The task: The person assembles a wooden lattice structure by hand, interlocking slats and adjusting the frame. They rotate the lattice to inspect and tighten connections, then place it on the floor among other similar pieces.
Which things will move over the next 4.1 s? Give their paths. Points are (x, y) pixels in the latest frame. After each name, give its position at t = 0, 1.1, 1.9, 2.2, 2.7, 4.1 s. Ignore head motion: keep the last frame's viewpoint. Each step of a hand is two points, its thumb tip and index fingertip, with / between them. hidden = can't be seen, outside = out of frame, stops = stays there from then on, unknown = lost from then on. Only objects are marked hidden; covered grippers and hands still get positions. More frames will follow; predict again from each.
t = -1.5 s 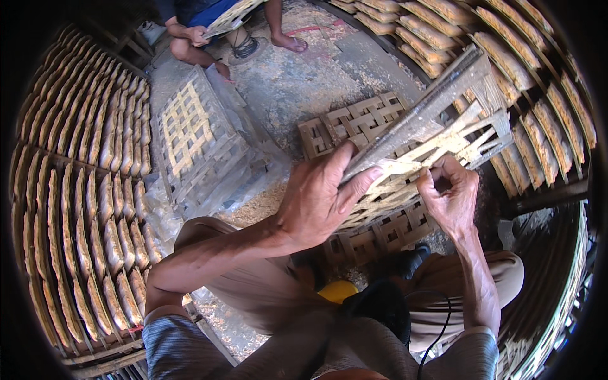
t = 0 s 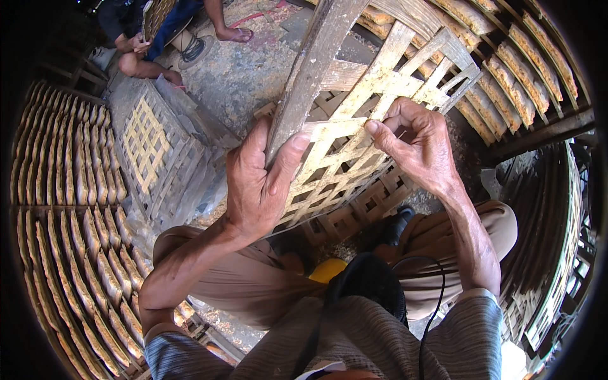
left hand: (297, 136)/(300, 130) (298, 142)/(300, 133) (311, 155)/(308, 147) (310, 155)/(309, 144) (307, 150)/(308, 141) (284, 130)/(290, 134)
right hand: (371, 128)/(389, 139) (371, 130)/(384, 138) (379, 134)/(393, 141) (391, 127)/(398, 140) (377, 131)/(391, 137) (375, 122)/(387, 130)

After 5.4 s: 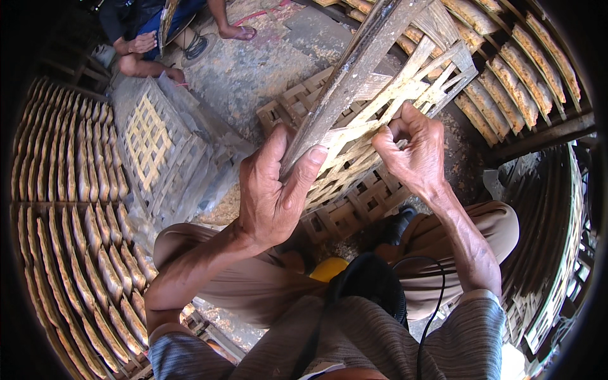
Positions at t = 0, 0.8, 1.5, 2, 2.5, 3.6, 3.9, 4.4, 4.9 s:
woven bamboo lattice tray: (366, 125) (368, 129) (326, 92) (338, 84) (354, 75) (332, 75) (323, 64) (329, 58) (328, 63)
left hand: (313, 148)/(314, 139) (315, 141)/(318, 138) (212, 73)/(233, 70) (258, 122)/(244, 92) (278, 130)/(273, 115) (200, 86)/(221, 104) (187, 80)/(212, 98) (180, 80)/(207, 96) (177, 85)/(205, 97)
right hand: (385, 131)/(397, 138) (399, 124)/(396, 132) (458, 80)/(444, 81) (468, 76)/(456, 81) (483, 73)/(470, 73) (405, 115)/(401, 111) (494, 71)/(485, 76) (447, 89)/(445, 71) (443, 98)/(441, 75)

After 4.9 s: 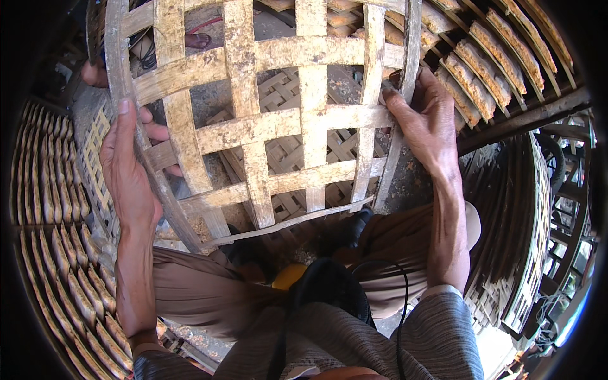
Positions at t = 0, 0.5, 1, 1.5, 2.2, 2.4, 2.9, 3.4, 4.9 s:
woven bamboo lattice tray: (266, 71) (273, 63) (272, 57) (268, 54) (264, 55) (269, 54) (251, 57) (254, 51) (229, 67)
left hand: (122, 104)/(149, 114) (126, 101)/(150, 112) (127, 101)/(150, 113) (123, 100)/(146, 111) (116, 98)/(140, 109) (119, 96)/(142, 109) (114, 97)/(138, 109) (116, 99)/(139, 111) (105, 105)/(123, 110)
right hand: (390, 98)/(389, 75) (461, 95)/(414, 75) (464, 91)/(426, 69) (458, 86)/(423, 72) (452, 99)/(421, 77) (448, 108)/(417, 84) (403, 86)/(406, 91) (387, 93)/(389, 70) (379, 119)/(369, 92)

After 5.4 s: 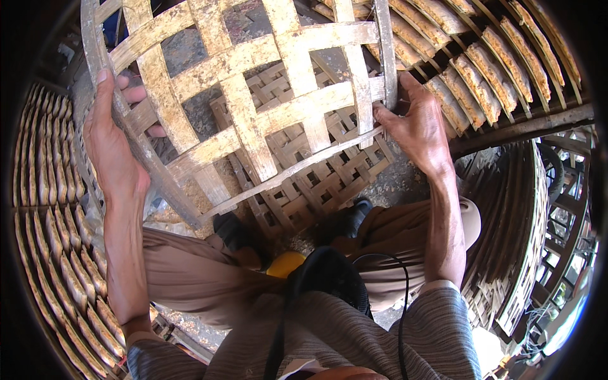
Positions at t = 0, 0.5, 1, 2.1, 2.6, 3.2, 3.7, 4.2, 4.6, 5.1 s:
woven bamboo lattice tray: (239, 47) (237, 44) (234, 42) (235, 30) (250, 14) outside (338, 6) (354, 14) (371, 51) (387, 85)
left hand: (108, 77)/(127, 80) (103, 78)/(122, 82) (102, 80)/(120, 84) (98, 79)/(116, 83) (119, 74)/(146, 86) (134, 73)/(164, 93) (138, 77)/(172, 102) (146, 80)/(176, 108) (177, 93)/(192, 123) (201, 110)/(206, 123)
right hand: (377, 108)/(382, 88) (384, 97)/(378, 83) (383, 100)/(377, 76) (405, 75)/(389, 76) (408, 66)/(395, 74) (437, 61)/(419, 65) (466, 63)/(445, 61) (484, 66)/(463, 58) (463, 65)/(489, 56) (495, 67)/(465, 73)

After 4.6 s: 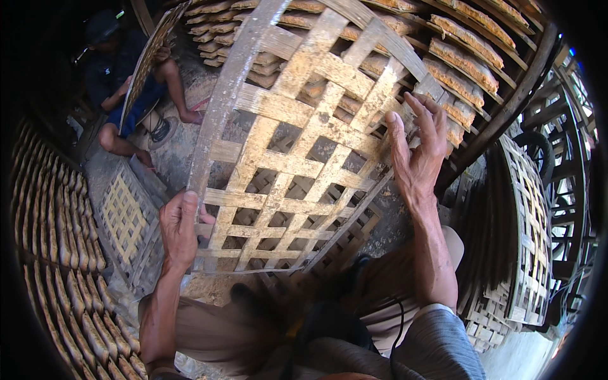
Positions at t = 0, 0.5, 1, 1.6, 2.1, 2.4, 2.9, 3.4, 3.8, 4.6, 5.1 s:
woven bamboo lattice tray: (309, 142) (327, 163) (278, 160) (265, 168) (285, 177) (294, 169) (285, 153) (283, 128) (285, 124) (266, 147) (274, 162)
left hand: (189, 192)/(203, 212) (208, 204)/(212, 212) (179, 179)/(200, 199) (197, 179)/(204, 196) (208, 187)/(215, 187) (206, 183)/(217, 186) (195, 182)/(212, 192) (191, 182)/(213, 193) (190, 184)/(208, 191) (193, 182)/(196, 179) (191, 180)/(195, 176)
right hand: (388, 119)/(410, 97) (416, 105)/(399, 121) (395, 116)/(426, 93) (362, 131)/(354, 136) (384, 119)/(375, 119) (392, 118)/(383, 118) (395, 118)/(383, 126) (392, 119)/(379, 124) (395, 118)/(380, 125) (361, 138)/(356, 138) (352, 142)/(348, 141)

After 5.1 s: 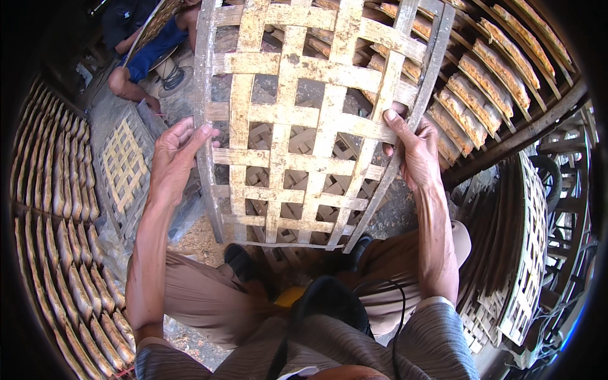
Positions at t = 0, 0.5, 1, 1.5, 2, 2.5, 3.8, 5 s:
woven bamboo lattice tray: (306, 119) (305, 127) (305, 118) (301, 117) (302, 118) (306, 99) (300, 118) (304, 127)
left hand: (208, 125)/(212, 122) (210, 127)/(214, 123) (211, 122)/(223, 123) (228, 147)/(228, 139) (235, 163)/(233, 157) (236, 160)/(234, 153) (208, 124)/(210, 115) (212, 141)/(213, 124)
right hand: (391, 115)/(385, 113) (391, 111)/(384, 114) (423, 100)/(408, 107) (422, 98)/(405, 113) (421, 104)/(406, 110) (420, 107)/(404, 112) (418, 110)/(403, 113) (422, 114)/(409, 117)

